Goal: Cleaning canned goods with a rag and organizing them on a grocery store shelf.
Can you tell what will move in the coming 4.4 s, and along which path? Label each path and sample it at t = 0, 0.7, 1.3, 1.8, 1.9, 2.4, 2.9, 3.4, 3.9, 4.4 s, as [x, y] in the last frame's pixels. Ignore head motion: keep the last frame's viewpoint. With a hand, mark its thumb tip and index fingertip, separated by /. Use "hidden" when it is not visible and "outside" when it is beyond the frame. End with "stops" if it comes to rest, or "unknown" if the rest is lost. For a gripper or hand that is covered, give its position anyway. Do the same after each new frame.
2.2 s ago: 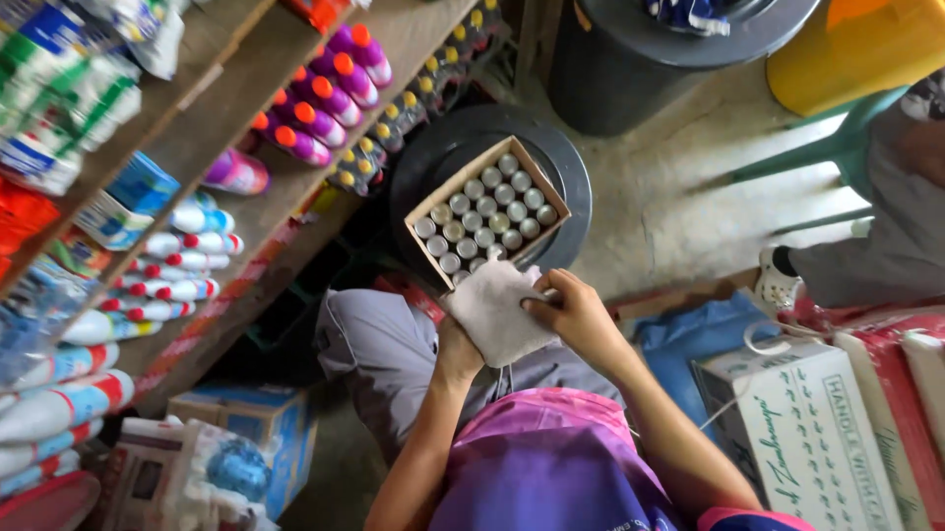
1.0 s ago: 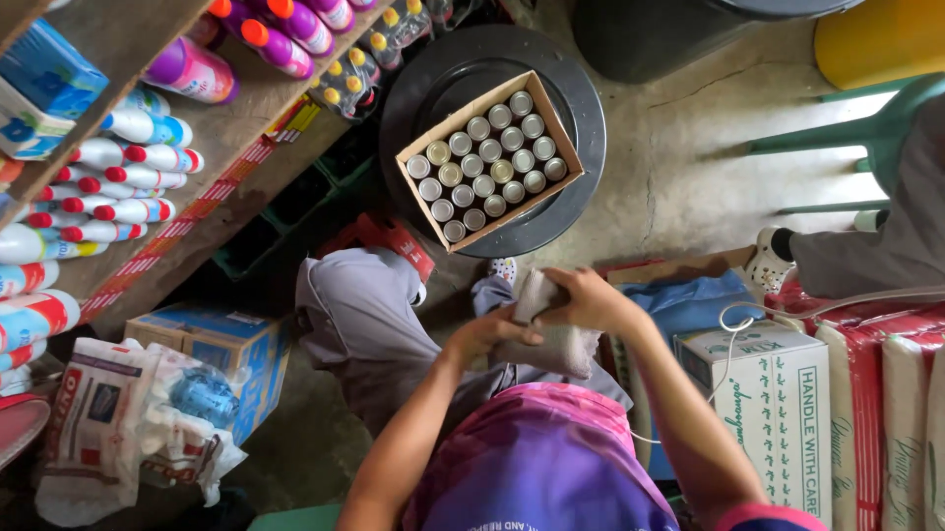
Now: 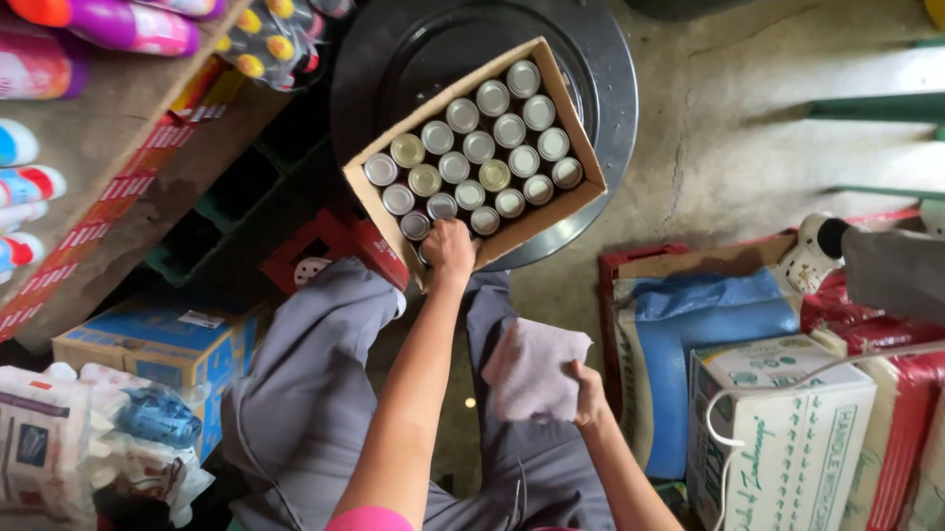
grey cleaning rag: [534, 370] [618, 285] [573, 431] [501, 478] [489, 499] [495, 419] [471, 428] [472, 432] [494, 401] [469, 528]
pink-labelled tin can: [456, 236] [482, 316] [497, 399] [481, 362] [478, 355] [461, 317] hidden hidden hidden hidden
left hand: [480, 243]/[451, 233] [463, 326]/[434, 269] [478, 403]/[472, 355] [528, 416]/[508, 370] [512, 380]/[481, 331] [478, 321]/[428, 267] [380, 316]/[451, 294] [449, 473]/[477, 368] [439, 306]/[455, 308] [519, 337]/[465, 282]
right hand: [577, 359]/[550, 353] [650, 282]/[636, 272] [576, 451]/[565, 394] outside/[470, 497] outside/[461, 495] [522, 509]/[464, 407] [503, 515]/[455, 432] [495, 506]/[451, 441] [501, 485]/[458, 416] outside/[444, 529]

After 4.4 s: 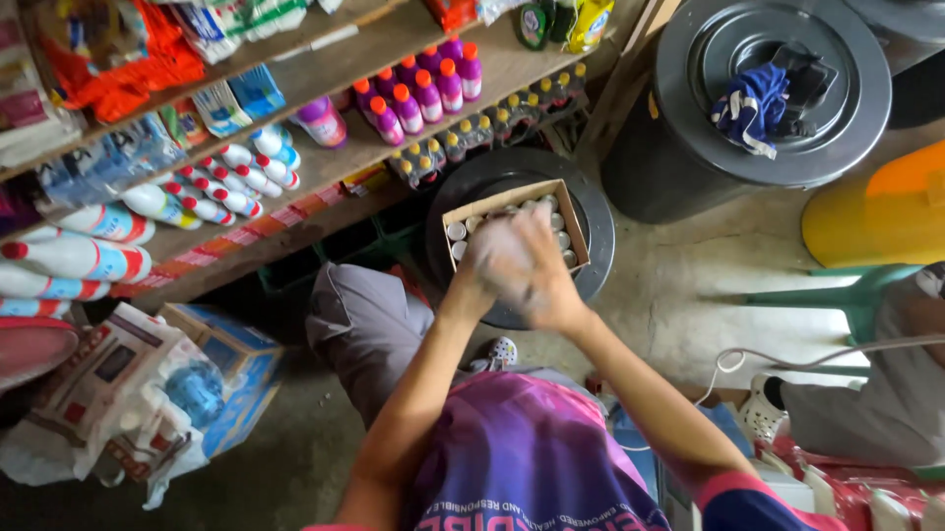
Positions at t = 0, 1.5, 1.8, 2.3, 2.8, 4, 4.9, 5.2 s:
grey cleaning rag: [506, 255] [495, 265] [521, 230] [515, 262] [546, 226] [513, 258] [503, 223] [525, 209]
pink-labelled tin can: hidden [485, 218] [484, 252] [485, 241] [486, 218] [475, 225] [484, 224] [487, 223]
left hand: [528, 264]/[505, 217] [528, 250]/[529, 200] [508, 269]/[485, 221] [500, 266]/[488, 218] [453, 202]/[493, 197] [449, 209]/[476, 210] [518, 252]/[507, 223] [459, 207]/[480, 201]
right hand: [515, 299]/[494, 255] [502, 290]/[490, 240] [515, 259]/[514, 212] [508, 277]/[508, 265] [548, 252]/[552, 213] [518, 261]/[507, 248] [487, 272]/[469, 231] [514, 230]/[514, 197]

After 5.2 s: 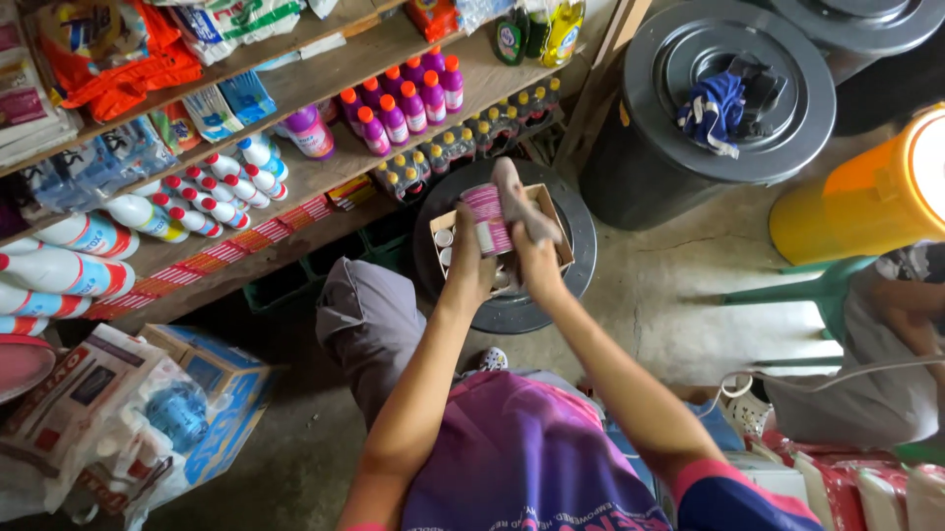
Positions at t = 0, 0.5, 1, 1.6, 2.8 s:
grey cleaning rag: [523, 204] [523, 192] [523, 196] [524, 202] [515, 184]
pink-labelled tin can: [486, 218] [496, 226] [499, 230] [496, 223] [471, 173]
left hand: [459, 201]/[478, 198] [512, 224]/[501, 204] [493, 218]/[505, 213] [487, 209]/[498, 204] [427, 146]/[456, 164]
right hand: [513, 224]/[512, 192] [514, 220]/[508, 184] [509, 247]/[505, 206] [513, 235]/[511, 199] [479, 217]/[506, 137]

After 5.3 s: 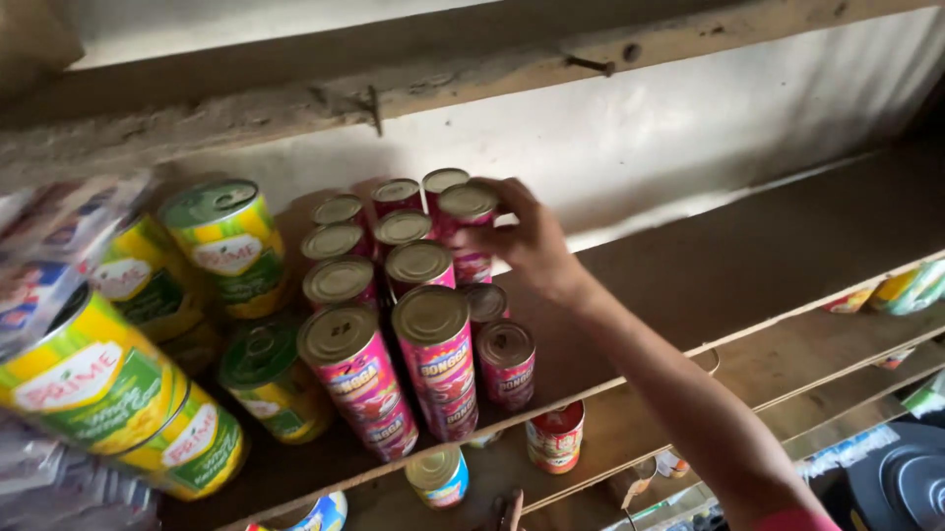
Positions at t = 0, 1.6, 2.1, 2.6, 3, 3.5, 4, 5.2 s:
right hand: [451, 240]/[468, 183] [496, 269]/[490, 228] [760, 397]/[734, 406] outside outside outside outside outside

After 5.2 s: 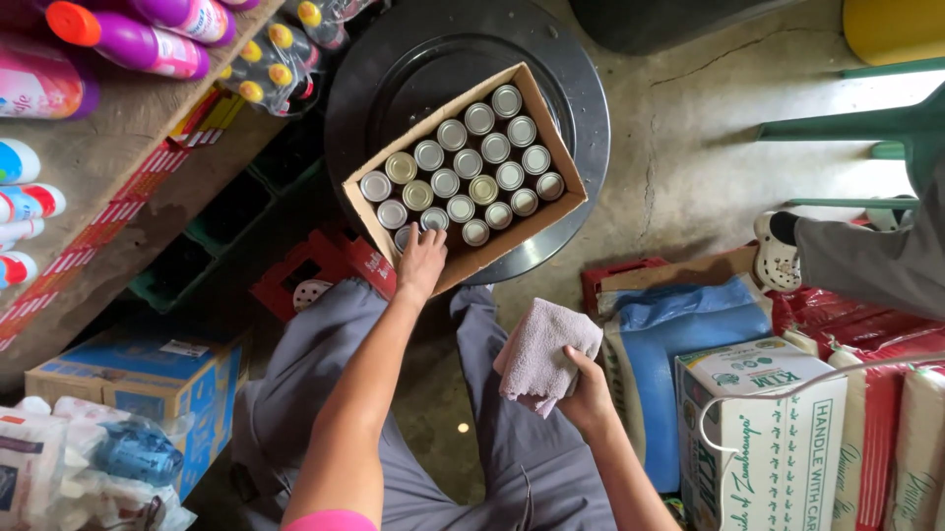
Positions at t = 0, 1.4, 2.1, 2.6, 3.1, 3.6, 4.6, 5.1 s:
grey cleaning rag: [546, 354] [412, 476] [399, 455] [390, 449] [400, 453] [379, 520] [415, 398] [478, 265]
pink-labelled tin can: hidden [399, 258] [399, 306] [407, 319] [413, 330] [384, 270] [392, 294] [428, 287]
left hand: [439, 254]/[438, 250] [432, 382]/[416, 338] [426, 441]/[411, 358] [401, 427]/[385, 360] [334, 366]/[390, 342] [380, 400]/[402, 327] [312, 338]/[393, 319] [391, 370]/[396, 300]
right hand: [570, 346]/[552, 341] [446, 486]/[414, 481] [459, 515]/[415, 444] [405, 511]/[366, 464] outside/[385, 431] outside [398, 459]/[417, 363] [461, 331]/[471, 286]

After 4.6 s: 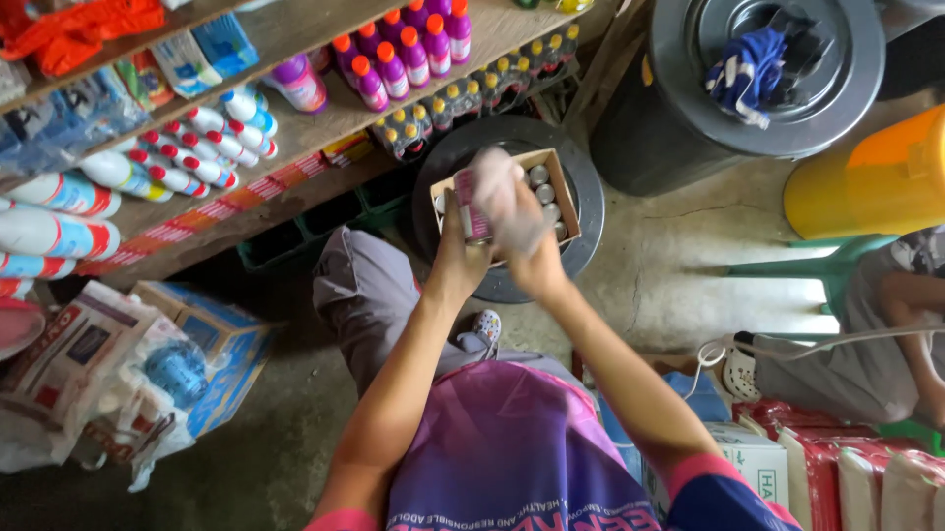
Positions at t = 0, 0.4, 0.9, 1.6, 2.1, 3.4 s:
grey cleaning rag: [506, 199] [536, 178] [536, 186] [517, 233] [591, 168] [530, 263]
pink-labelled tin can: [472, 205] [496, 206] [500, 231] [491, 222] [487, 231] [501, 238]
left hand: [450, 180]/[487, 190] [493, 193]/[484, 192] [523, 238]/[503, 212] [511, 259]/[502, 213] [486, 212]/[485, 207] [517, 262]/[497, 220]
right hand: [486, 236]/[512, 180] [519, 212]/[526, 198] [522, 212]/[523, 205] [508, 259]/[510, 223] [569, 201]/[572, 176] [550, 200]/[520, 199]

